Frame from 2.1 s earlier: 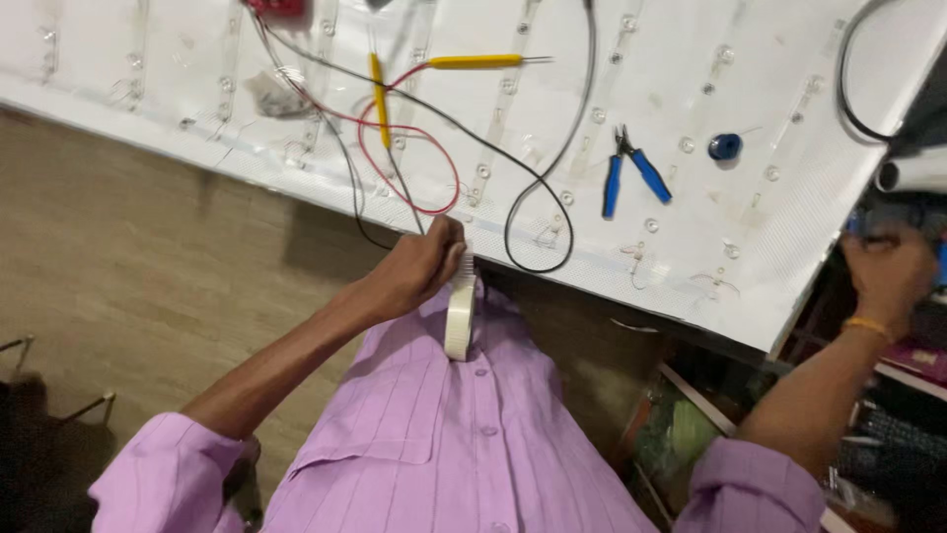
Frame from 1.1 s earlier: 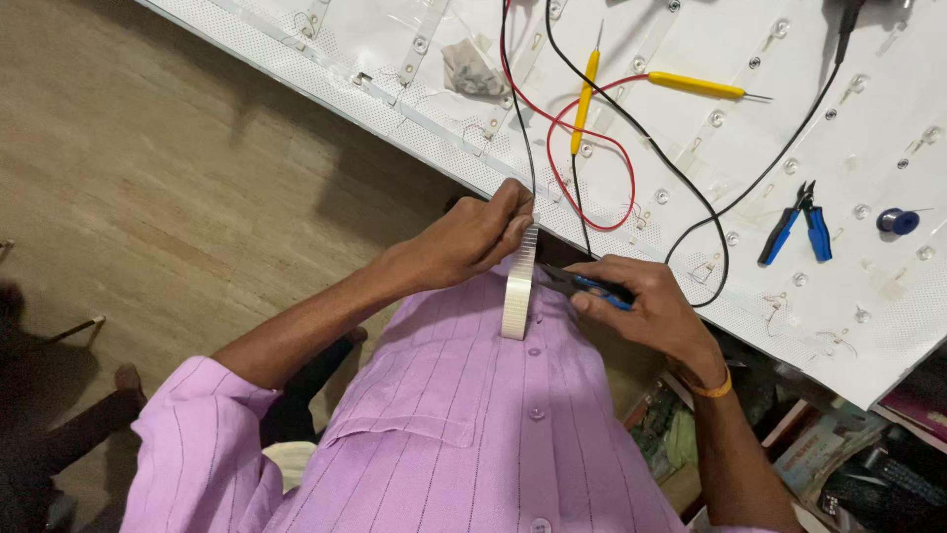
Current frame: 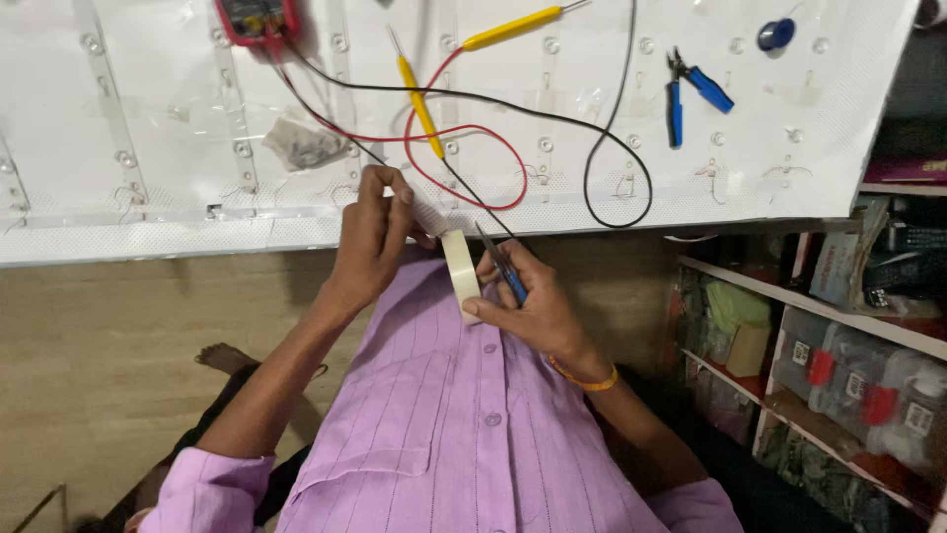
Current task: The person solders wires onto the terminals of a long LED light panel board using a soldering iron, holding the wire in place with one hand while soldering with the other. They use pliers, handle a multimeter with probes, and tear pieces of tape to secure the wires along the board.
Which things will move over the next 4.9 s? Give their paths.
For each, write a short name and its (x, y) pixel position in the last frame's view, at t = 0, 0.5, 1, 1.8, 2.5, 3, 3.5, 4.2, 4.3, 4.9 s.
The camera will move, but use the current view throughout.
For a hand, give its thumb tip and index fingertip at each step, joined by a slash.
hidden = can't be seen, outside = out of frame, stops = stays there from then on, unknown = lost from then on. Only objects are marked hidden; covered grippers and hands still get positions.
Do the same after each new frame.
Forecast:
roll of cream filament tape: (462, 275) outside (769, 23) hidden hidden hidden hidden hidden hidden hidden
blue and black thread snips: (505, 268) (674, 6) hidden hidden hidden hidden hidden hidden hidden hidden
short strip of translucent tape: (426, 219) (608, 210) (766, 204) (871, 180) (847, 183) (831, 181) (826, 179) (826, 176) (830, 177) (841, 179)
left hand: (401, 189)/(399, 192) (562, 188)/(560, 195) (719, 188)/(709, 190) (777, 239)/(764, 191) (750, 242)/(784, 204) (758, 241)/(787, 204) (776, 246)/(780, 206) (762, 239)/(786, 199) stops
right hand: (469, 305)/(487, 274) (679, 25)/outside unknown

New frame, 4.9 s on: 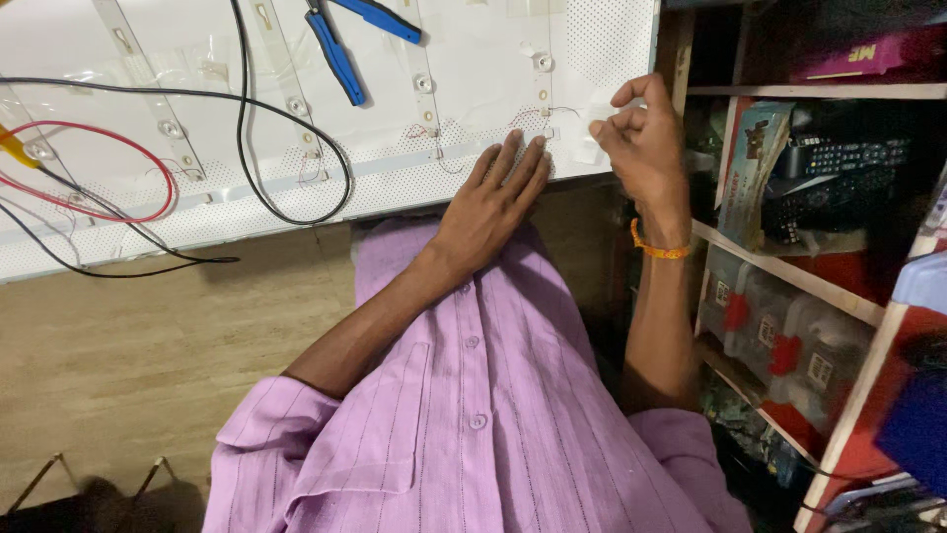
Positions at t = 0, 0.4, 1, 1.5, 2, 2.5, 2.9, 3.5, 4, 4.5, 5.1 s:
short strip of translucent tape: (595, 121) (568, 124) (564, 125) (560, 126) (561, 126) (561, 126) (561, 126) hidden hidden hidden hidden
left hand: (522, 201)/(543, 155) (522, 200)/(543, 154) (520, 201)/(542, 155) (522, 201)/(543, 154) (520, 201)/(541, 157) (522, 204)/(541, 158) (538, 206)/(542, 154) (434, 274)/(426, 261) (448, 273)/(440, 257) (475, 270)/(467, 252) (441, 273)/(434, 260)
right hand: (583, 127)/(609, 102) (569, 133)/(597, 98) (563, 130)/(593, 96) (560, 138)/(604, 109) (562, 144)/(612, 134) (557, 127)/(597, 132) (601, 123)/(615, 120) (581, 116)/(589, 105) (535, 201)/(515, 174) (559, 194)/(550, 176) (538, 133)/(524, 119)

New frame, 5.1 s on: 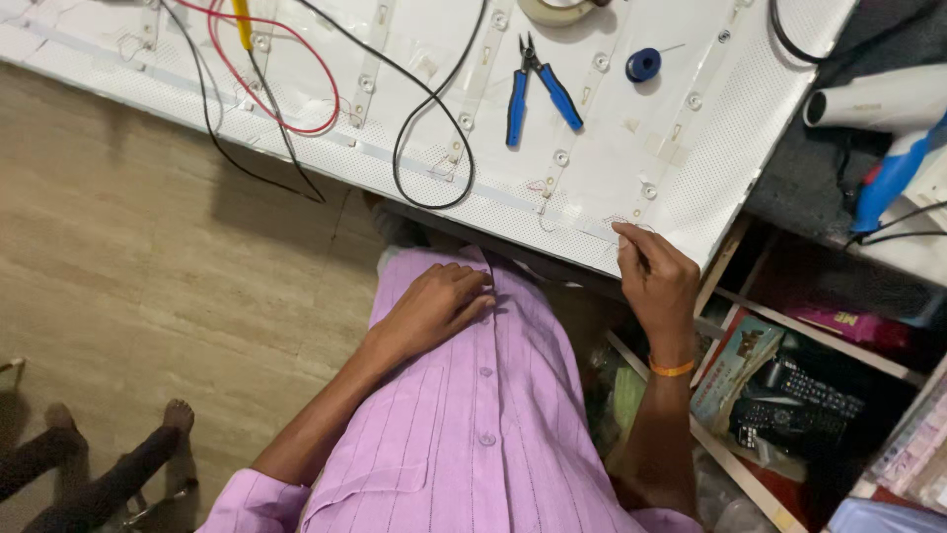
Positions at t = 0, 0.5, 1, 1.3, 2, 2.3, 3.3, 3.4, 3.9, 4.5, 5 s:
left hand: (490, 305)/(486, 292) (474, 297)/(468, 282) (402, 270)/(401, 252) (354, 241)/(356, 222) (269, 203)/(273, 193) (247, 218)/(252, 205) (270, 163)/(265, 137) (268, 167)/(261, 133) (308, 199)/(310, 187) (344, 238)/(355, 216) (353, 239)/(357, 220)
right hand: (625, 239)/(620, 223) (522, 207)/(508, 194) (443, 183)/(429, 170) (402, 148)/(386, 131) (286, 125)/(273, 110) (354, 86)/(349, 67) (358, 164)/(351, 138) (381, 177)/(368, 154) (449, 229)/(439, 214) (437, 237)/(467, 196) (502, 157)/(511, 140)

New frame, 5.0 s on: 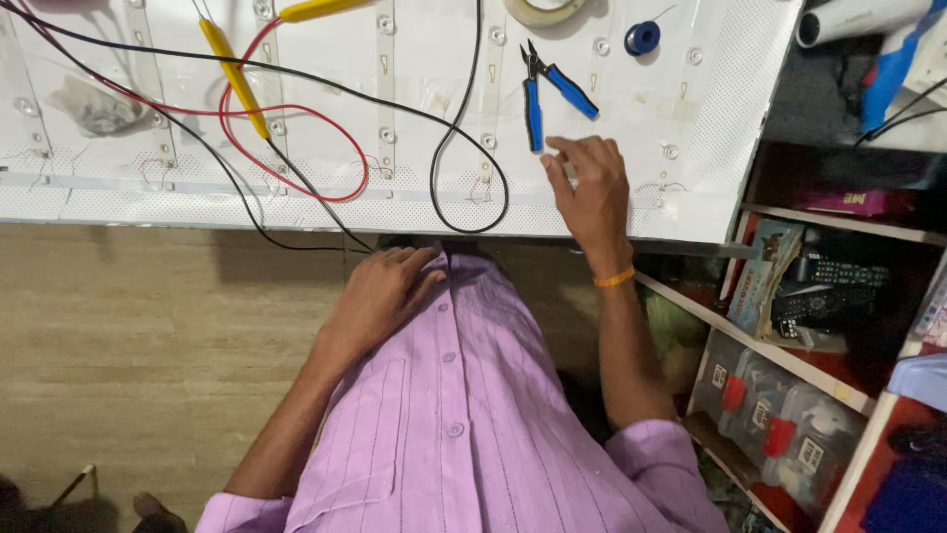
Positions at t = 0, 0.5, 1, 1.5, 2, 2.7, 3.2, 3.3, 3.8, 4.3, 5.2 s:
roll of cream filament tape: (546, 9) outside outside (507, 62) (314, 196) (218, 282) (231, 299) (225, 303) (233, 304) (249, 315) (265, 332)
blue and black thread snips: hidden outside outside (562, 124) (415, 219) (325, 286) (328, 302) (323, 304) (325, 311) (344, 315) (340, 337)
left hand: (439, 278)/(433, 258) (456, 274)/(447, 256) (476, 272)/(468, 250) (481, 134)/(436, 56) (294, 255)/(264, 223) (209, 326)/(174, 309) (222, 337)/(211, 335) (210, 338)/(194, 332) (206, 345)/(200, 338) (224, 358)/(214, 348) (239, 357)/(227, 346)
right hand: (548, 159)/(552, 141) outside (550, 17)/outside (516, 131)/(525, 104) (371, 235)/(358, 220) (280, 309)/(262, 294) (289, 326)/(267, 314) (284, 330)/(263, 316) (294, 334)/(267, 323) (312, 338)/(291, 327) (317, 362)/(294, 346)

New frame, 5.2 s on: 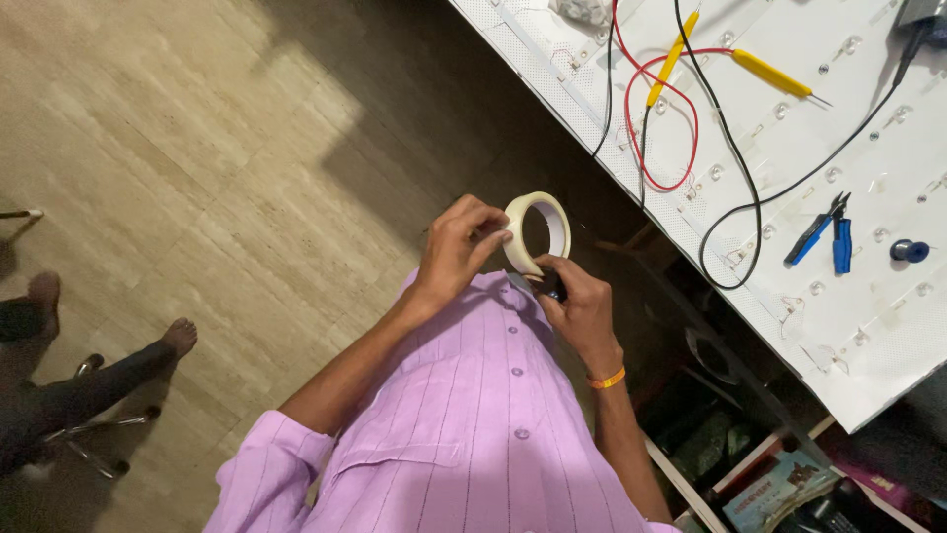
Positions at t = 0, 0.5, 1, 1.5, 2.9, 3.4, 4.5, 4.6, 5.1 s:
roll of cream filament tape: (537, 234) (510, 286) (511, 285) hidden (502, 284) (505, 342) (491, 335) (487, 314) (596, 252)
blue and black thread snips: (549, 284) (551, 314) (542, 300) (576, 283) (624, 211) (553, 307) (525, 268) (520, 275) (619, 245)
short strip of translucent tape: hidden hidden hidden hidden hidden hidden (499, 221) (478, 208) (522, 154)
left hand: (508, 235)/(505, 220) (483, 268)/(475, 267) (509, 244)/(498, 239) (537, 206)/(531, 187) (527, 213)/(518, 199) (515, 267)/(496, 264) (495, 224)/(485, 230) (480, 204)/(477, 212) (523, 146)/(523, 156)
right hand: (536, 288)/(541, 261) (522, 324)/(531, 304) (510, 301)/(521, 305) (542, 274)/(547, 263) (600, 214)/(579, 196) (552, 327)/(533, 285) (517, 287)/(519, 296) (507, 289)/(504, 285) (592, 251)/(595, 222)

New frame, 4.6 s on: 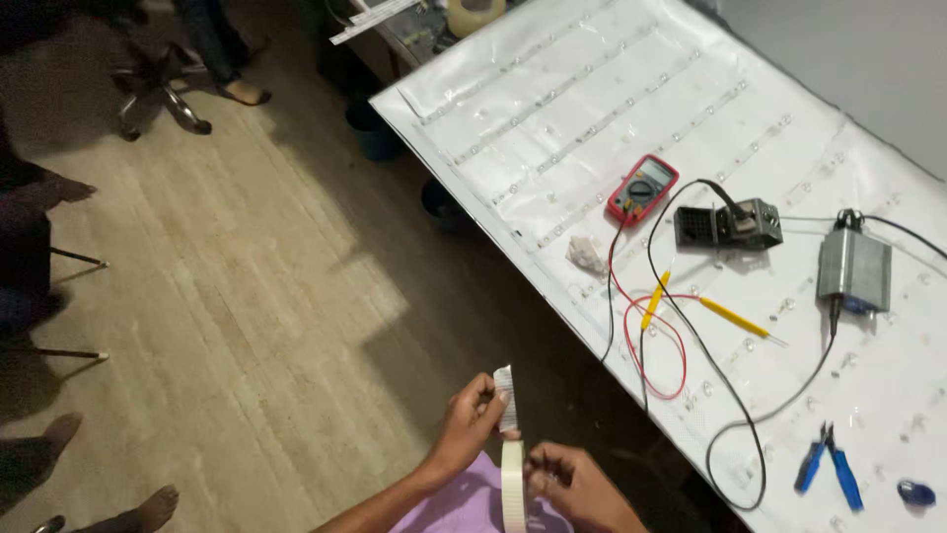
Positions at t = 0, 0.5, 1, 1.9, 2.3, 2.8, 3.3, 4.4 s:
roll of cream filament tape: (512, 486) (608, 451) outside outside outside outside hidden hidden
blue and black thread snips: (539, 468) (632, 454) (906, 517) (921, 382) outside hidden hidden hidden
short strip of translucent tape: (505, 398) (542, 358) (683, 488) (754, 509) (801, 505) outside outside (775, 522)
left hand: (507, 395)/(503, 402) (544, 352)/(544, 360) (685, 472)/(681, 485) (761, 497)/(754, 509) (799, 502)/(784, 513) outside/(768, 524) (708, 513)/(726, 500) outside
right hand: (526, 480)/(523, 477) (606, 457)/(608, 429) (888, 514)/(914, 505) (902, 370)/(939, 361) (826, 512)/(815, 490) outside outside/(809, 524) (771, 527)/(789, 506)

